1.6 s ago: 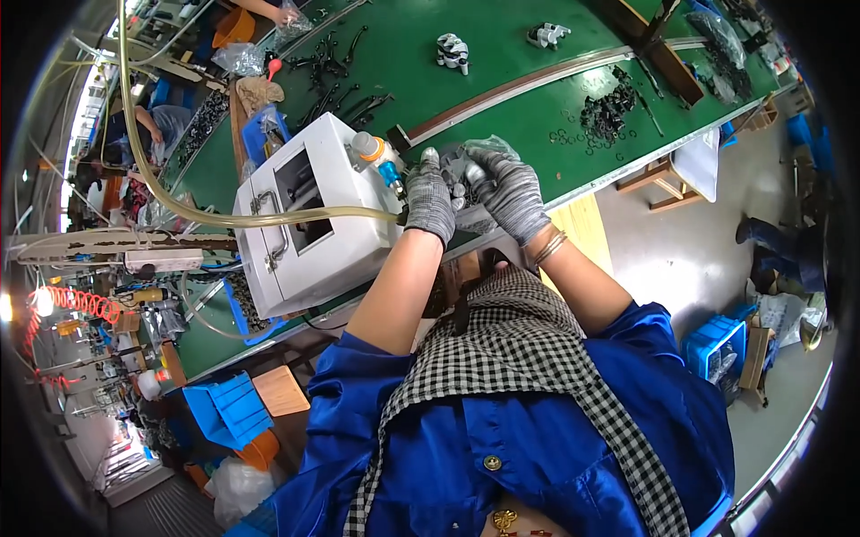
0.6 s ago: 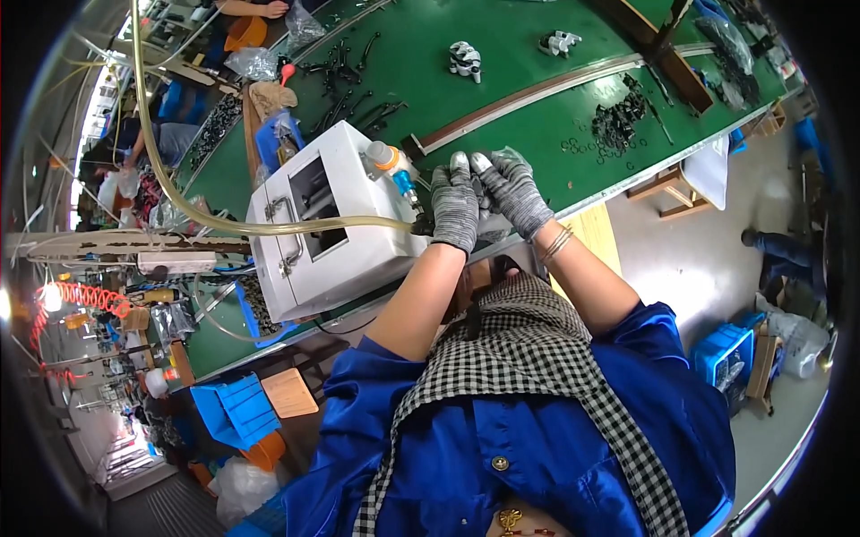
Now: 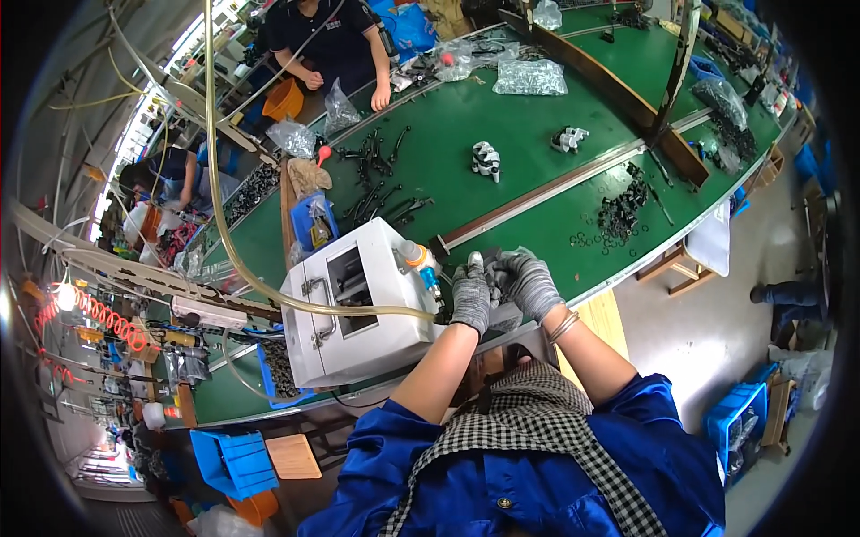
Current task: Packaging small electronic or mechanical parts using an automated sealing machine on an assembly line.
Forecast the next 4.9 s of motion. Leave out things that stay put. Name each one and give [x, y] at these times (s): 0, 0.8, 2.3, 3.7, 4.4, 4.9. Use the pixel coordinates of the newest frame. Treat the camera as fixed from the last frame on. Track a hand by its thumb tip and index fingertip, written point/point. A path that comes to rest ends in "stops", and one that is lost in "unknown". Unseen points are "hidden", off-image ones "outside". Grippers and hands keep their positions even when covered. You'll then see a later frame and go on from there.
curved dark gray lever: [489, 268] [494, 262] [506, 257] [492, 248] [506, 253] [479, 236]
left hand: [477, 250]/[485, 262] [493, 247]/[486, 259] [507, 253]/[489, 253] [504, 248]/[482, 245] [511, 266]/[499, 249] [491, 233]/[483, 232]
right hand: [498, 268]/[500, 262] [503, 244]/[495, 255] [498, 246]/[486, 253] [488, 255]/[479, 261] [479, 271]/[477, 268] [482, 261]/[483, 261]

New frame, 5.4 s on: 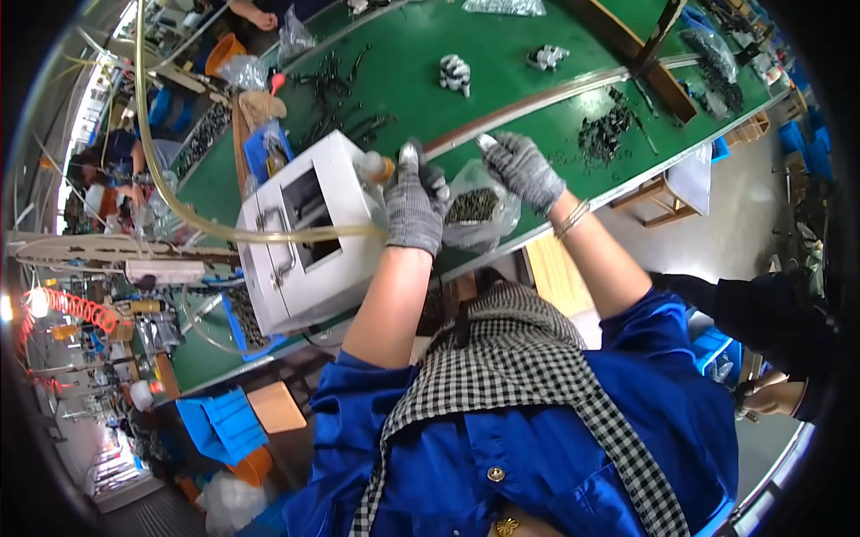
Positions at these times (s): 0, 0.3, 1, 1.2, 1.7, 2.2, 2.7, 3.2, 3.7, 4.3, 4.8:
curved dark gray lever: [415, 152] [415, 167] [427, 244] [352, 318] [261, 298] [253, 292] [284, 250] hidden hidden hidden hidden
left hand: [409, 148]/[422, 154] [405, 157]/[417, 164] [426, 245]/[443, 254] [353, 312]/[377, 308] [258, 305]/[266, 288] [253, 300]/[256, 280] [281, 261]/[280, 241] [375, 209]/[381, 196] [390, 173]/[404, 190] [413, 164]/[417, 182] [389, 177]/[388, 179]
right hand: [476, 154]/[479, 162] [472, 193]/[475, 186] [475, 199]/[462, 192] [474, 196]/[460, 192] [475, 187]/[468, 182] [485, 197]/[481, 186] [465, 201]/[460, 186] [460, 209]/[453, 198] [457, 211]/[450, 198] [468, 214]/[465, 201] [469, 211]/[462, 199]

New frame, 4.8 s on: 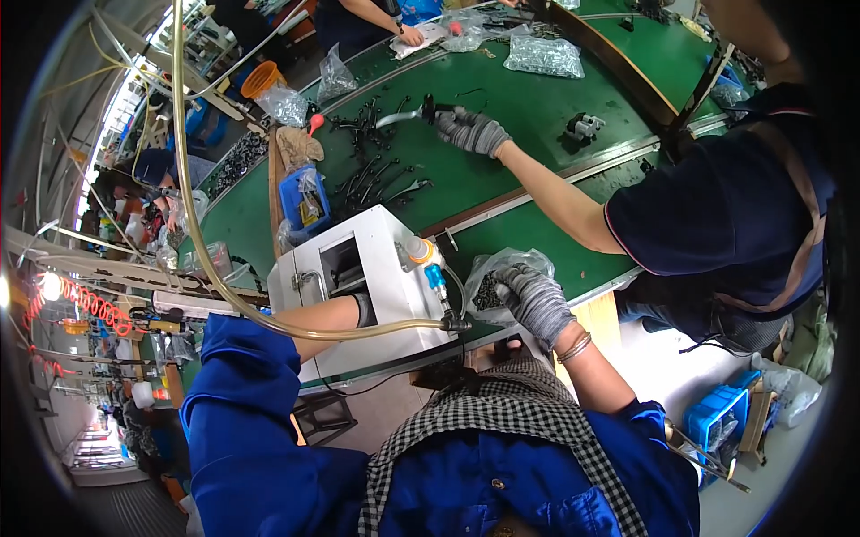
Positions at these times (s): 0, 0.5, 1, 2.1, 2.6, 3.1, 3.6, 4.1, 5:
left hand: [430, 249]/[428, 254] [446, 209]/[440, 225] [410, 241]/[426, 253] [409, 241]/[427, 253] [409, 235]/[431, 252] [408, 235]/[435, 256] [401, 232]/[432, 253] [394, 229]/[423, 246] [385, 241]/[414, 249]
right hand: [502, 290]/[497, 276] [504, 298]/[500, 286] [509, 296]/[507, 283] [509, 299]/[506, 287] stops

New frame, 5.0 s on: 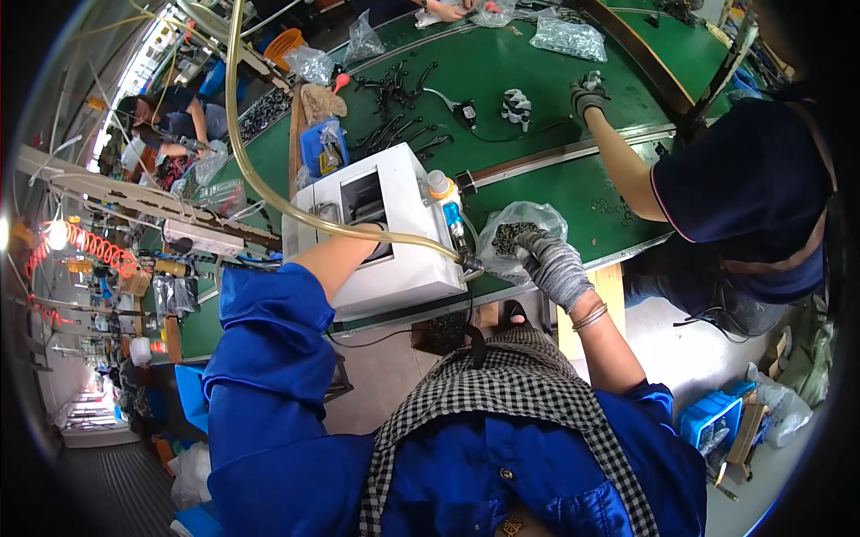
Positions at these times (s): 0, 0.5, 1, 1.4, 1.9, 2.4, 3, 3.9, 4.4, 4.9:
curved dark gray lever: hidden hidden hidden hidden hidden hidden hidden [373, 282] [487, 284] [495, 260]
left hand: [406, 183]/[433, 194] [402, 188]/[425, 195] [402, 204]/[420, 202] [402, 221]/[416, 211] [400, 241]/[407, 225] [403, 235]/[399, 220] [377, 214]/[362, 185] [356, 294]/[357, 303] [484, 294]/[457, 285] [499, 278]/[471, 263]

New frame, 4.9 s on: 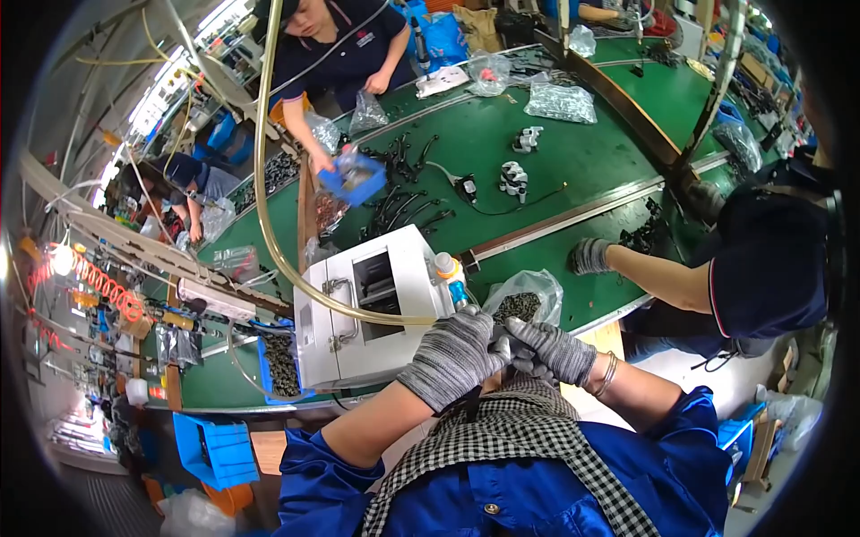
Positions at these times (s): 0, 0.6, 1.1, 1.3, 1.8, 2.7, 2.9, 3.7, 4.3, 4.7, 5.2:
curved dark gray lever: [501, 332] [518, 311] [508, 290] [501, 261] [497, 286] [437, 380] [424, 365] [375, 313] [383, 291] [382, 287] [385, 279]
left hand: [505, 348]/[479, 335] [513, 321]/[490, 309] [498, 301]/[484, 289] [487, 287]/[463, 277] [484, 305]/[464, 292] [428, 401]/[411, 391] [384, 394]/[369, 384] [317, 360]/[308, 354] [332, 362]/[321, 355] stops
right hand: [516, 316]/[515, 351] [524, 300]/[519, 325] [543, 282]/[536, 287] [540, 268]/[542, 271] [524, 299]/[518, 296] [448, 381]/[447, 362] [430, 371]/[431, 352] [387, 317]/[378, 301] [396, 299]/[385, 288] [397, 296]/[390, 285] [403, 288]/[397, 281]

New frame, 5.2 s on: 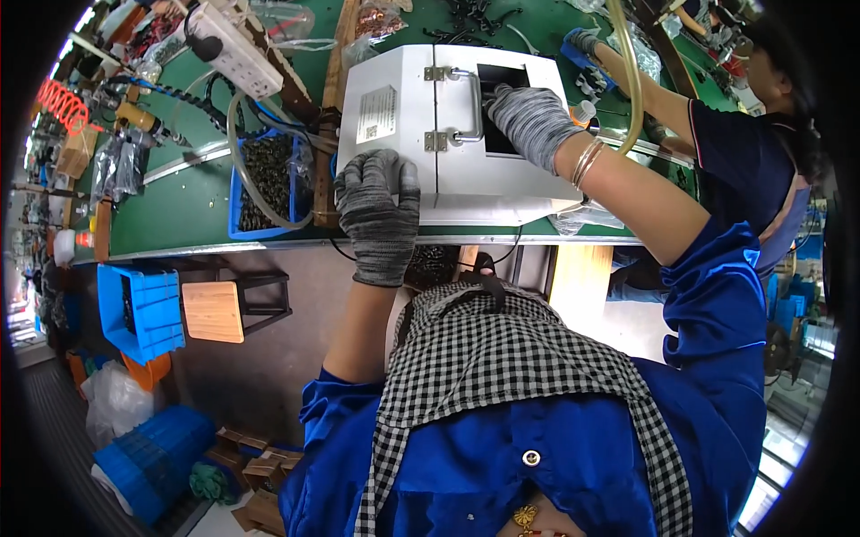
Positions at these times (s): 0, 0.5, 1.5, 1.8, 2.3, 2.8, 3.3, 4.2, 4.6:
curved dark gray lever: [492, 99] [495, 104] [500, 104] [531, 120] [683, 196] [658, 223] [664, 230] [671, 219] [592, 244]
left hand: [405, 169]/[388, 157] [405, 166]/[389, 157] [410, 168]/[390, 158] [423, 169]/[404, 151] [664, 219]/[653, 181] [650, 210]/[643, 199] [605, 202]/[597, 181] [615, 230]/[632, 205] [351, 153]/[332, 146]
right hand: [515, 117]/[504, 108] [516, 121]/[506, 98] [521, 102]/[514, 81] [552, 138]/[559, 103] [692, 220]/[680, 214] [669, 240]/[662, 238] [673, 247]/[666, 247] [683, 232]/[661, 218] [612, 264]/[583, 237]

